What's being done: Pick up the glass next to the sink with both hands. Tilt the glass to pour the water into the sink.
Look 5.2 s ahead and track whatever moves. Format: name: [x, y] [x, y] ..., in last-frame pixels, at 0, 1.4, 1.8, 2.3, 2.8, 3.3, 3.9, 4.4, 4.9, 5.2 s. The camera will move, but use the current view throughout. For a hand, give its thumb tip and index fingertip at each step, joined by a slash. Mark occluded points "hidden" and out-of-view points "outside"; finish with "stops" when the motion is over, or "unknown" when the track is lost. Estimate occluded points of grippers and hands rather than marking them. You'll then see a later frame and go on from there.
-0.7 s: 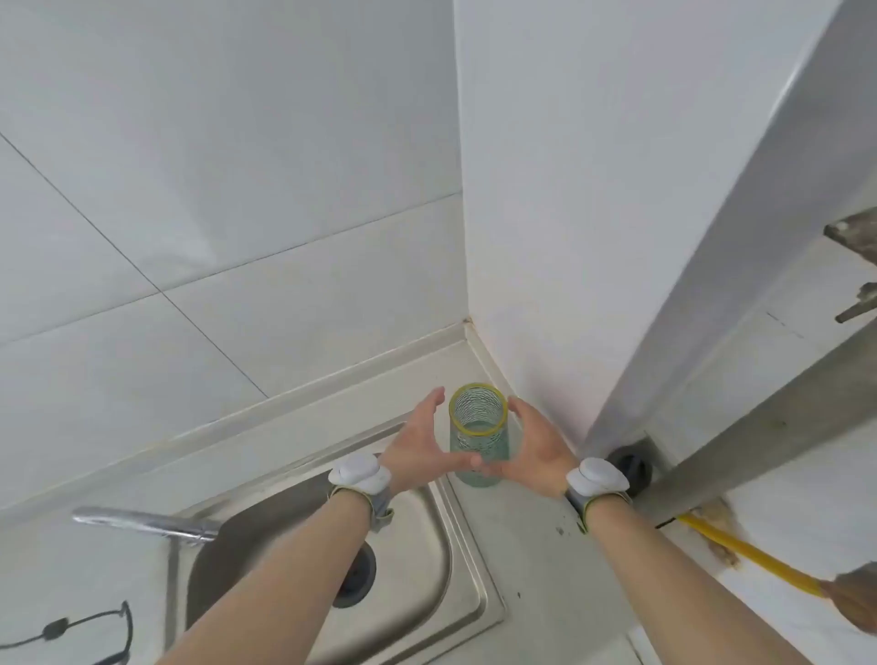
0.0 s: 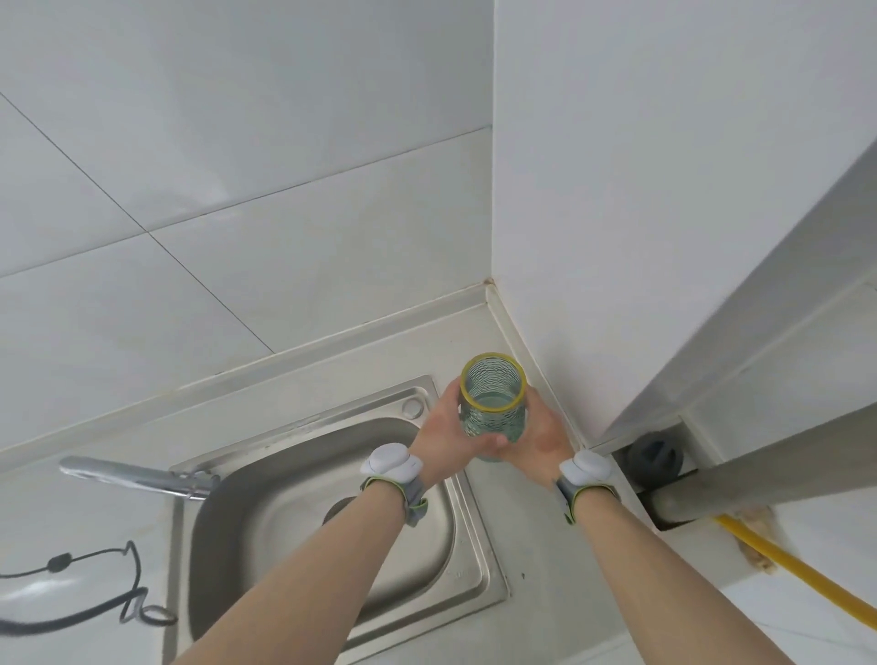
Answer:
green textured glass with yellow rim: [492, 409] [412, 463] [390, 492] [379, 509] [385, 509] [395, 506] [396, 496] stops
left hand: [509, 441]/[485, 383] [389, 467]/[398, 448] [359, 492]/[380, 477] [342, 505]/[371, 496] [346, 502]/[379, 501] [357, 493]/[391, 501] [356, 483]/[392, 497] [358, 482]/[404, 494] [355, 486]/[409, 484] [358, 493]/[410, 494]
right hand: [475, 445]/[494, 386] [393, 492]/[408, 431] [362, 527]/[381, 446] [351, 540]/[379, 464] [352, 540]/[386, 472] [360, 533]/[400, 473] [363, 521]/[407, 467] [360, 516]/[397, 469] [372, 441]/[366, 446] [369, 447]/[360, 454]

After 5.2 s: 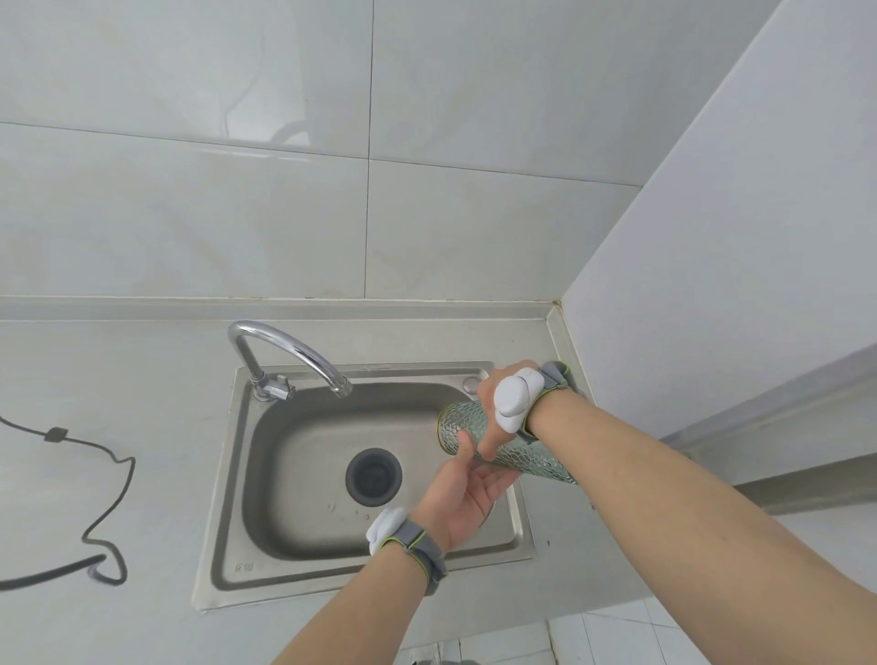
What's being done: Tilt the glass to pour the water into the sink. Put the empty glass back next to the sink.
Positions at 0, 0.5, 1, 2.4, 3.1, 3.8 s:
green textured glass with yellow rim: [508, 441] [504, 439] [487, 419] [552, 373] [575, 396] [569, 395]
left hand: [465, 432]/[508, 444] [463, 429]/[501, 444] [456, 404]/[474, 422] [557, 385]/[548, 356] [570, 417]/[565, 376] [565, 415]/[560, 375]
right hand: [486, 397]/[498, 397] [485, 405]/[500, 403] [472, 431]/[502, 403] [532, 398]/[555, 360] [556, 409]/[578, 386] [554, 410]/[575, 387]

